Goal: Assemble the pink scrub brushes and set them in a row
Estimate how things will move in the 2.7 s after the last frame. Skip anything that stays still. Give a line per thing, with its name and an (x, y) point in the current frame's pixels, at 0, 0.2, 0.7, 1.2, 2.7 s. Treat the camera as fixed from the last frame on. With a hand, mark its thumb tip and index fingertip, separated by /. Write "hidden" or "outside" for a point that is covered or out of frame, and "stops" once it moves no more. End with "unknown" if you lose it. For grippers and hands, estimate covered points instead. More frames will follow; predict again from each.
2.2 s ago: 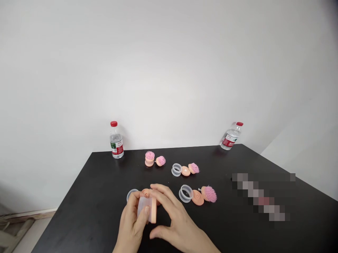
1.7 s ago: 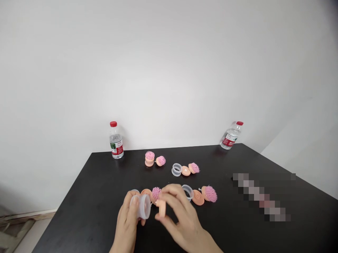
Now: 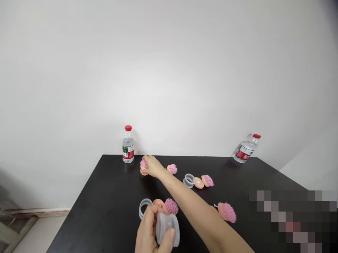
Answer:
clear plastic brush body: (167, 229) (159, 213) (164, 216) (156, 181) hidden
left hand: (172, 225)/(166, 216) (160, 210)/(155, 201) (167, 223)/(160, 205) (158, 184)/(161, 177) (167, 176)/(166, 168)
right hand: (141, 165)/(141, 160) (141, 168)/(141, 159) (165, 231)/(161, 210) (167, 184)/(164, 165) (173, 186)/(169, 171)

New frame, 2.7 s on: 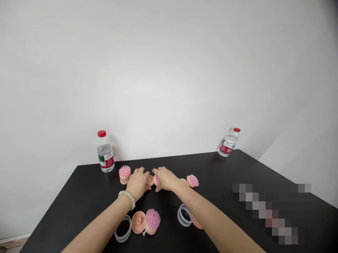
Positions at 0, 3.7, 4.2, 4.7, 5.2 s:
pink bristle brush head: (125, 172) hidden outside outside outside
clear plastic brush body: (125, 179) hidden hidden outside outside
peach round cap: (124, 182) hidden hidden hidden outside

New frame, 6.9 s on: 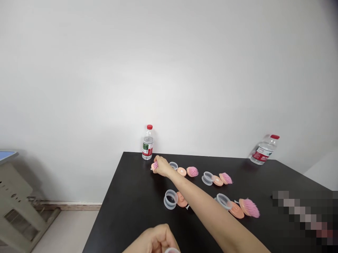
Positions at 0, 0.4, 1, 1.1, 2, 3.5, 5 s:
clear plastic brush body: hidden hidden (158, 215) (158, 214) (162, 219) (156, 224) (136, 185)
peach round cap: hidden hidden (166, 220) (168, 221) (171, 228) (159, 184) (145, 169)
right hand: (151, 164)/(153, 160) (150, 166)/(151, 160) (164, 229)/(161, 205) (164, 237)/(162, 207) (176, 230)/(167, 215) (156, 194)/(154, 176) (184, 204)/(179, 196)

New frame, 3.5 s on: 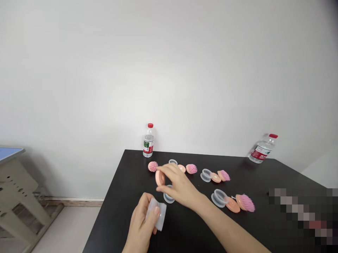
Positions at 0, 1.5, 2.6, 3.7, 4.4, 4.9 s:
clear plastic brush body: (156, 214) (138, 181) (138, 163) stops
peach round cap: (160, 179) (145, 166) stops
clear plastic brush body: (220, 198) (220, 198) (220, 198) (220, 198) (225, 197) (229, 219)
pink bristle brush head: (245, 203) (245, 203) (245, 203) (245, 203) (250, 205) (256, 206)
left hand: (158, 202)/(157, 212) (139, 182)/(138, 173) (152, 176)/(147, 165) (230, 250)/outside (232, 205)/(225, 187) (238, 232)/(227, 205)
right hand: (156, 188)/(154, 171) (183, 198)/(178, 190) (211, 186)/(209, 180) (247, 201)/(250, 191) (247, 207)/(246, 195) (234, 211)/(230, 196)

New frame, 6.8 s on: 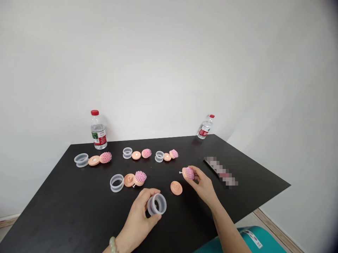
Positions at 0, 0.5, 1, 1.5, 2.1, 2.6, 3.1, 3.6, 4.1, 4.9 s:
clear plastic brush body: (157, 205) (159, 207) (161, 216) (161, 225) (162, 218) (162, 217) (164, 218) (166, 216) (168, 212) (170, 217)
peach round cap: (176, 188) (176, 188) (176, 188) (176, 188) (176, 188) (176, 188) (176, 188) (176, 187) (176, 212) (178, 220)
pink bristle brush head: (188, 173) (175, 207) (176, 216) (176, 227) (178, 217) (176, 216) (175, 215) (157, 204) (155, 208) (157, 211)
left hand: (155, 216)/(161, 194) (168, 221)/(167, 196) (174, 233)/(171, 209) (170, 228)/(170, 221) (176, 237)/(166, 213) (175, 234)/(166, 212) (168, 224)/(171, 217) (167, 220)/(161, 195) (169, 224)/(159, 201) (169, 232)/(162, 206)
right hand: (187, 176)/(187, 169) (174, 215)/(171, 196) (174, 229)/(172, 203) (176, 233)/(166, 220) (170, 228)/(172, 201) (174, 233)/(175, 196) (172, 218)/(171, 201) (176, 195)/(170, 184) (171, 227)/(168, 198) (172, 242)/(173, 203)

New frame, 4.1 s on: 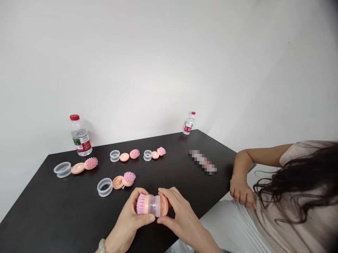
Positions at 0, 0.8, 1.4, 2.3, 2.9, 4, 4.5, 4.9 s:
clear plastic brush body: (154, 205) (155, 210) (155, 211) (163, 218) (165, 215) (174, 174) (176, 169) (175, 170)
peach round cap: (164, 205) (164, 211) (162, 213) (168, 217) (169, 213) (174, 177) (175, 172) (174, 173)
pink bristle brush head: (142, 204) (143, 207) (143, 207) (149, 221) (152, 219) (175, 170) (178, 165) (178, 165)
left hand: (156, 216)/(148, 198) (157, 223)/(150, 202) (157, 223)/(151, 205) (163, 241)/(158, 211) (163, 227)/(161, 210) (150, 208)/(147, 190) (150, 206)/(149, 191) (109, 180)/(103, 170)
right hand: (161, 220)/(156, 193) (158, 231)/(159, 197) (158, 235)/(157, 199) (162, 201)/(162, 221) (163, 198)/(160, 214) (174, 174)/(173, 169) (176, 172)/(180, 162) (150, 187)/(149, 168)

